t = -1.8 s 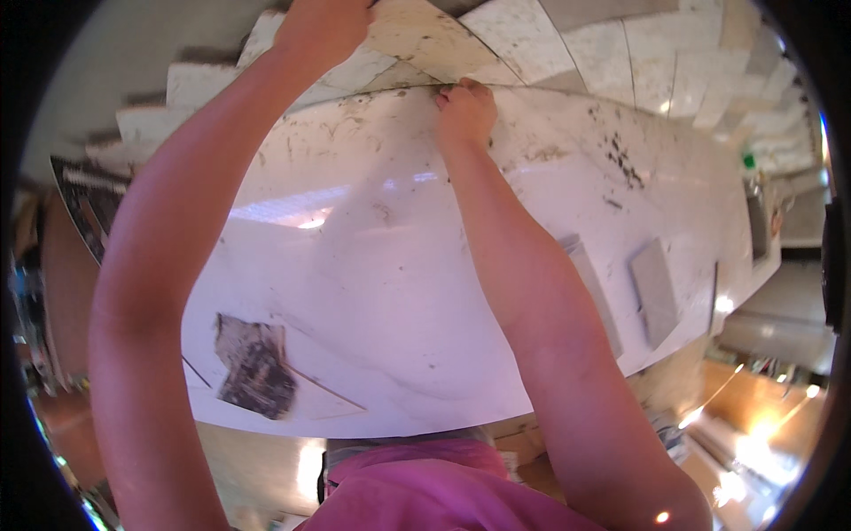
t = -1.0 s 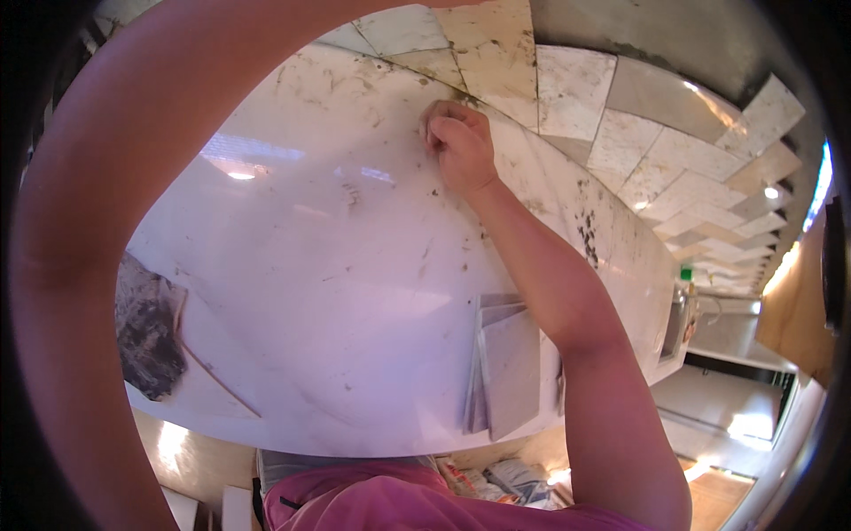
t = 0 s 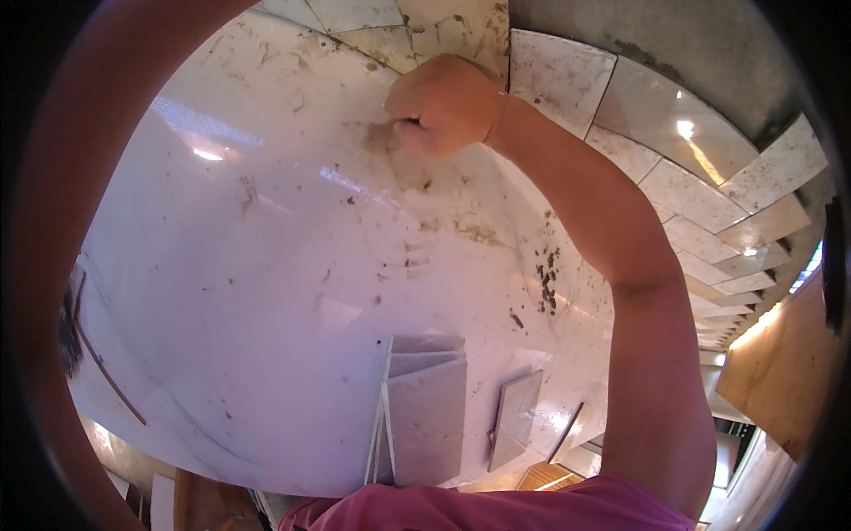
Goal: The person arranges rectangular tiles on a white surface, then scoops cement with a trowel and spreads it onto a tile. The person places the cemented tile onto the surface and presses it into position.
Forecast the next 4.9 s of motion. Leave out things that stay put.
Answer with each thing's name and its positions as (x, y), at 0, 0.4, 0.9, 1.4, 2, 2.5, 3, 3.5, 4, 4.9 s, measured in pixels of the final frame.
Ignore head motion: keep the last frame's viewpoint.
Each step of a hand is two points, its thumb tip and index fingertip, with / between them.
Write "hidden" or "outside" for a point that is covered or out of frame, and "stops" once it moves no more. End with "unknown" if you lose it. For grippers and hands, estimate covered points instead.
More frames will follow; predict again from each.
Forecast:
beige rectangular marble tile: (459, 27) (453, 20) (452, 6) outside (452, 4) (450, 1) (455, 11) (454, 22) stops
right hand: (405, 129)/(418, 122) (393, 126)/(407, 113) (386, 123)/(401, 111) (391, 107)/(407, 94) (397, 117)/(414, 104) (404, 112)/(422, 101) (401, 129)/(410, 124) (372, 180)/(385, 174) (407, 141)/(421, 135) (418, 137)/(428, 133)

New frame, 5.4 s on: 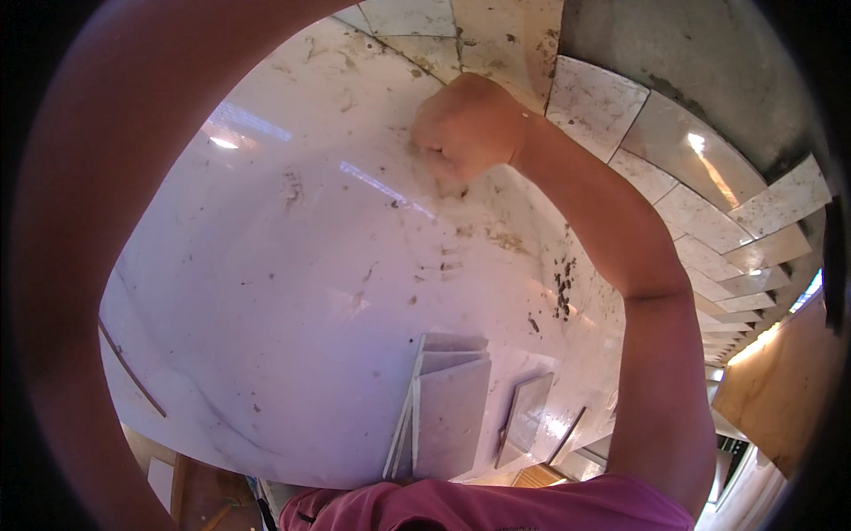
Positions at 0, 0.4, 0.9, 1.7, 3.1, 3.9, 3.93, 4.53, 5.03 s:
beige rectangular marble tile: (508, 37) (518, 37) (509, 32) (520, 46) (515, 28) (515, 33) (513, 25) (494, 1) (494, 1)
left hand: outside outside outside outside outside outside outside (487, 103)/(467, 119) (498, 96)/(482, 89)
right hand: (438, 131)/(450, 128) (432, 129)/(447, 121) (449, 138)/(461, 133) (458, 144)/(466, 139) (455, 122)/(470, 116) (470, 118)/(485, 110) (470, 116)/(485, 108) (526, 129)/(524, 115) (450, 99)/(462, 91)

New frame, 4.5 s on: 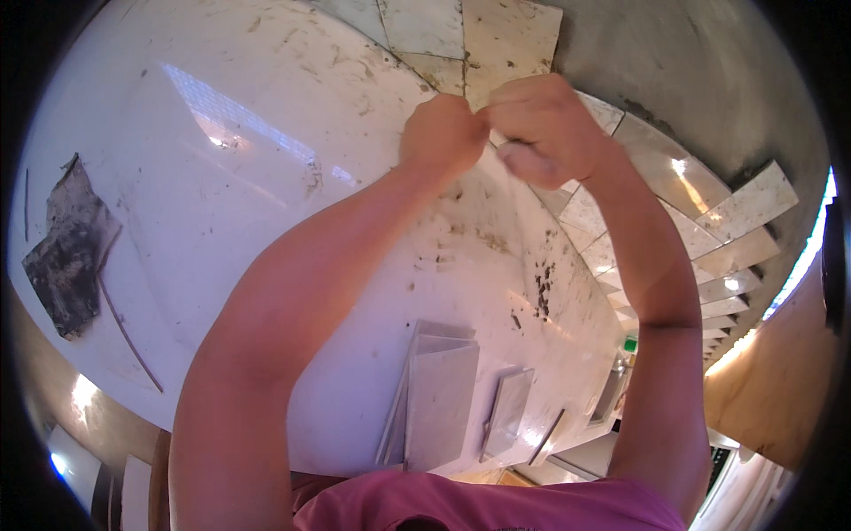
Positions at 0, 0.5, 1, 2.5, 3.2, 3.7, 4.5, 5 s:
beige rectangular marble tile: (508, 46) (508, 46) (508, 46) (508, 46) (508, 46) (508, 46) (507, 71) (513, 69)
left hand: (482, 119)/(462, 132) (491, 114)/(477, 107) (490, 102)/(478, 90) (500, 123)/(478, 116) (469, 92)/(439, 94) (484, 44)/(465, 7) outside outside
right hand: (516, 142)/(515, 130) (453, 113)/(464, 107) (436, 123)/(446, 117) (461, 238)/(471, 224) (495, 201)/(513, 202) (463, 163)/(476, 157) (447, 164)/(457, 158) (459, 158)/(468, 153)

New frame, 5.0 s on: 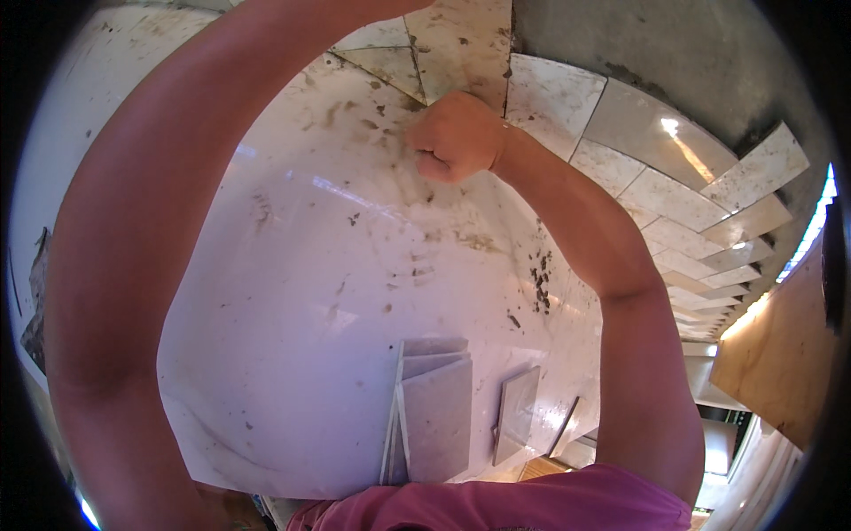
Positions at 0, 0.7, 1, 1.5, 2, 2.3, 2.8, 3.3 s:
right hand: (428, 155)/(438, 148) (423, 148)/(435, 141) (433, 160)/(443, 150) (419, 211)/(429, 199) (421, 161)/(431, 151) (417, 183)/(428, 170) (429, 160)/(437, 150) (418, 161)/(427, 157)

